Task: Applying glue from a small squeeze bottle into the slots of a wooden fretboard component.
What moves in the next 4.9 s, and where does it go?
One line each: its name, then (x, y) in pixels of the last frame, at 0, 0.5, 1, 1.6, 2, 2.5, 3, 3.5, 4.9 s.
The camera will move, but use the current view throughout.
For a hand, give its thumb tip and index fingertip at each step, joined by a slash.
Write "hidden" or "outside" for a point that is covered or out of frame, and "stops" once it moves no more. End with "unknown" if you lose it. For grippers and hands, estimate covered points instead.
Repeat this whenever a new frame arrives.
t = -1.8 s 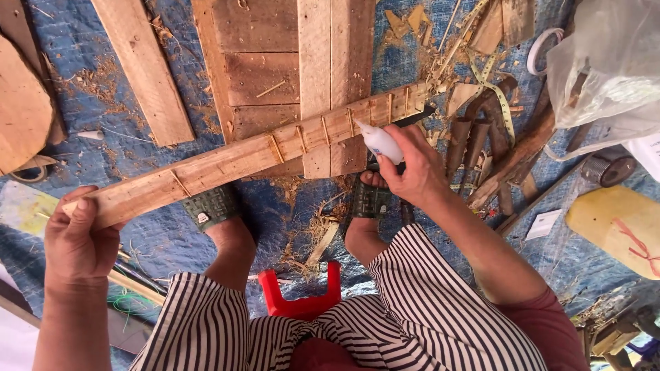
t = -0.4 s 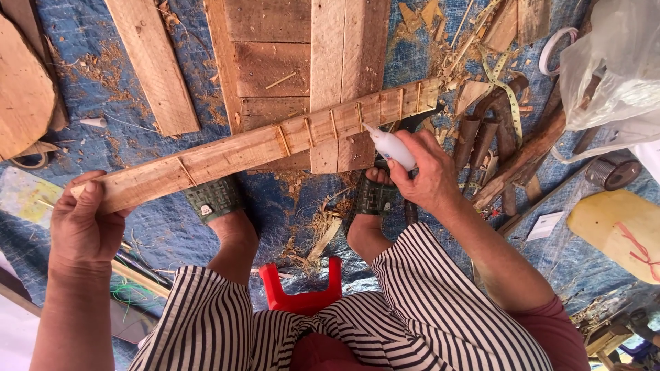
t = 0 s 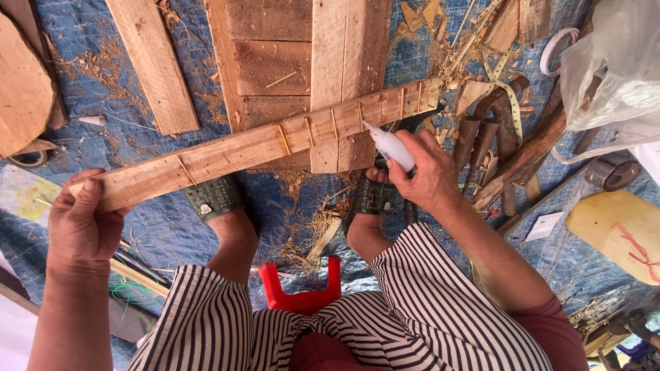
long wooden fretboard: (258, 145) (257, 145) (256, 145) (255, 144) (254, 145) (255, 145) (254, 145) (255, 144) (271, 134)
small white glue bottle: (392, 147) (392, 146) (391, 138) (388, 134) (387, 133) (398, 140) (391, 152) (388, 151) (371, 189)
left hand: (89, 182)/(95, 176) (88, 182)/(93, 176) (87, 183)/(90, 176) (86, 182)/(90, 176) (85, 181)/(90, 175) (85, 181)/(90, 175) (82, 184)/(84, 177) (84, 182)/(86, 176) (79, 174)/(85, 165)
right hand: (393, 157)/(398, 131) (393, 158)/(399, 131) (393, 150)/(397, 122) (390, 146)/(394, 117) (392, 146)/(395, 117) (396, 153)/(403, 130) (392, 164)/(397, 139) (391, 162)/(394, 138) (372, 201)/(370, 179)

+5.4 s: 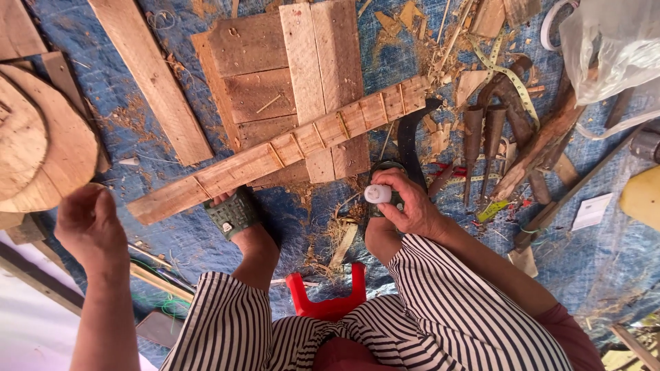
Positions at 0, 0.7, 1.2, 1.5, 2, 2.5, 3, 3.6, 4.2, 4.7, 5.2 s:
small white glue bottle: (377, 194) (387, 191) (393, 188) (397, 187) (399, 186) (396, 186) stops
left hand: (105, 196)/(98, 191) (252, 93)/(248, 95) (328, 105)/(335, 90) (347, 116)/(355, 112) (332, 107)/(354, 104) (343, 103)/(356, 100) (343, 142)/(356, 88) (347, 142)/(352, 88) (350, 139)/(342, 98) (345, 138)/(331, 110) (342, 134)/(326, 106)
right hand: (382, 207)/(375, 184) (385, 202)/(383, 181) (393, 199)/(392, 179) (396, 199)/(395, 179) (399, 199)/(399, 176) (398, 199)/(395, 176) (398, 198)/(396, 174) (397, 198)/(396, 173) stops

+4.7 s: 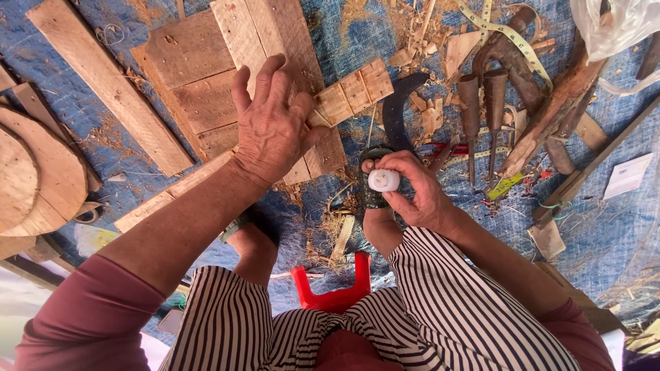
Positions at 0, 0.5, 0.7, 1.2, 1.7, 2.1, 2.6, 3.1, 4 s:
left hand: (325, 134)/(304, 106) (322, 129)/(299, 103) (324, 129)/(315, 101) (336, 119)/(333, 110) (331, 134)/(317, 94) (331, 132)/(313, 95) (332, 135)/(317, 92) (341, 129)/(338, 119) (330, 129)/(332, 104)

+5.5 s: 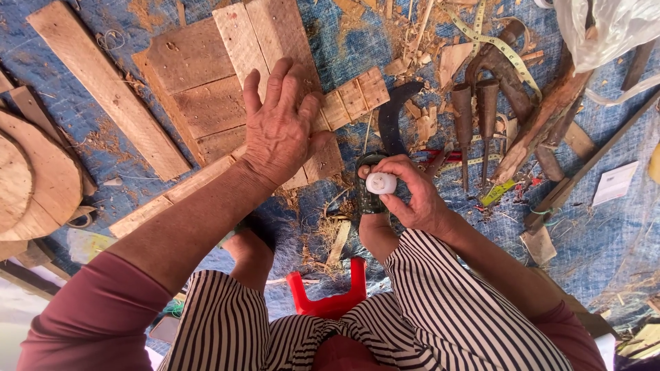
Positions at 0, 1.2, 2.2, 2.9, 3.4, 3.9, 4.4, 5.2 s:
long wooden fretboard: (251, 153) (251, 153) (265, 159) (254, 168) stops
small white glue bottle: (381, 183) (385, 182) (370, 148) (362, 138) (361, 138) (363, 138) (374, 150) (375, 150)
thin bamboo fret stick: hidden (326, 119) (356, 105) stops
left hand: (326, 137)/(314, 98) (326, 139)/(314, 101) (131, 227)/(136, 215) (129, 234)/(124, 220) (133, 232)/(126, 219) stops
right hand: (384, 196)/(379, 171) (384, 192)/(382, 171) (379, 156)/(381, 130) (375, 147)/(374, 122) (375, 146)/(374, 120) (377, 145)/(376, 119) (386, 159)/(386, 132) (389, 158)/(386, 133)

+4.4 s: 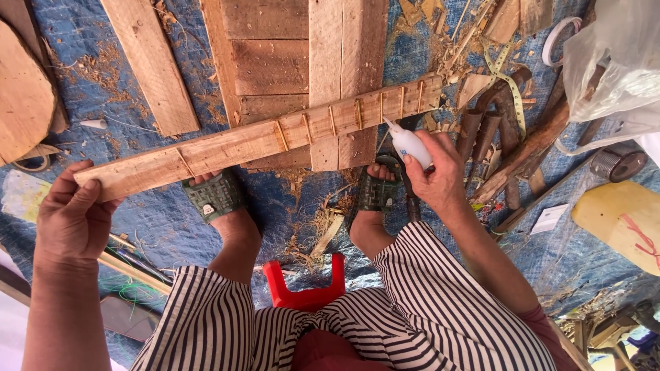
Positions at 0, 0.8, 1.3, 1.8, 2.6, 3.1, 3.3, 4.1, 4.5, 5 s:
long wooden fretboard: (260, 139) (259, 138) (258, 139) (257, 137) (245, 129) (247, 117) (246, 118) (264, 118) (277, 114) (282, 104)
small white glue bottle: (409, 144) (409, 145) (411, 138) (408, 133) (515, 117) (503, 66) (482, 47) stops
thin bamboo fret stick: (382, 107) (380, 106) (379, 106) (378, 104) (365, 99) (346, 91) (344, 91) hidden hidden (392, 86)
left hand: (91, 183)/(86, 166) (91, 182)/(86, 166) (89, 181)/(85, 166) (88, 181)/(84, 166) (69, 179)/(66, 161) (79, 166)/(84, 152) (83, 169)/(91, 155) (69, 166)/(87, 158) (30, 144)/(48, 129) (58, 132)/(16, 108)
right hand: (409, 156)/(417, 131) (410, 156)/(415, 132) (412, 151)/(420, 126) (410, 144)/(416, 119) (507, 129)/(529, 112) (499, 76)/(524, 61) (476, 59)/(503, 37) (434, 111)/(451, 72) (440, 106)/(457, 69) (445, 110)/(456, 76)

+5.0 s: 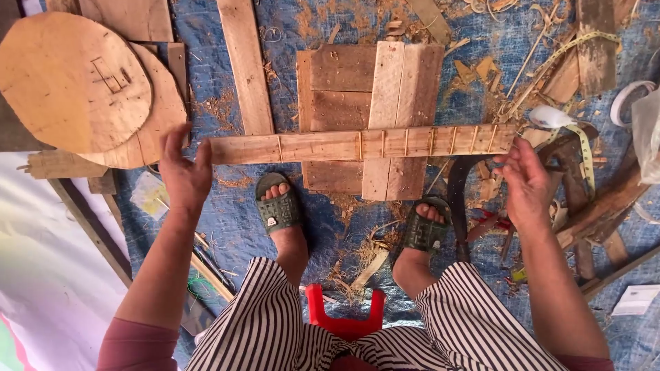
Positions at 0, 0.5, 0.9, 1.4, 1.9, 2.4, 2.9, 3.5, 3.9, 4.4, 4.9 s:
thin bamboo fret stick: (454, 140) (455, 139) (452, 131) (454, 134) (457, 127) stops
plain long wooden plank: (245, 66) (245, 66) (245, 66) (245, 66) (245, 66) (245, 66) (245, 66) (245, 66) (245, 66) (246, 51) (245, 56)
left hand: (205, 143)/(189, 125) (276, 128)/(280, 123) (278, 138)/(281, 131) (286, 135)/(283, 131) (278, 187)/(278, 190) (273, 227)/(278, 209) (268, 236)/(277, 207) (265, 235)/(291, 202) (267, 229)/(283, 193) (265, 160)/(258, 168) (242, 140)/(240, 147)
right hand: (506, 168)/(519, 138) (501, 183)/(507, 156) (498, 186)/(504, 161) (495, 187)/(495, 167) (407, 237)/(391, 234) (407, 239)/(400, 234) (412, 232)/(402, 234) (410, 230)/(399, 229) stops

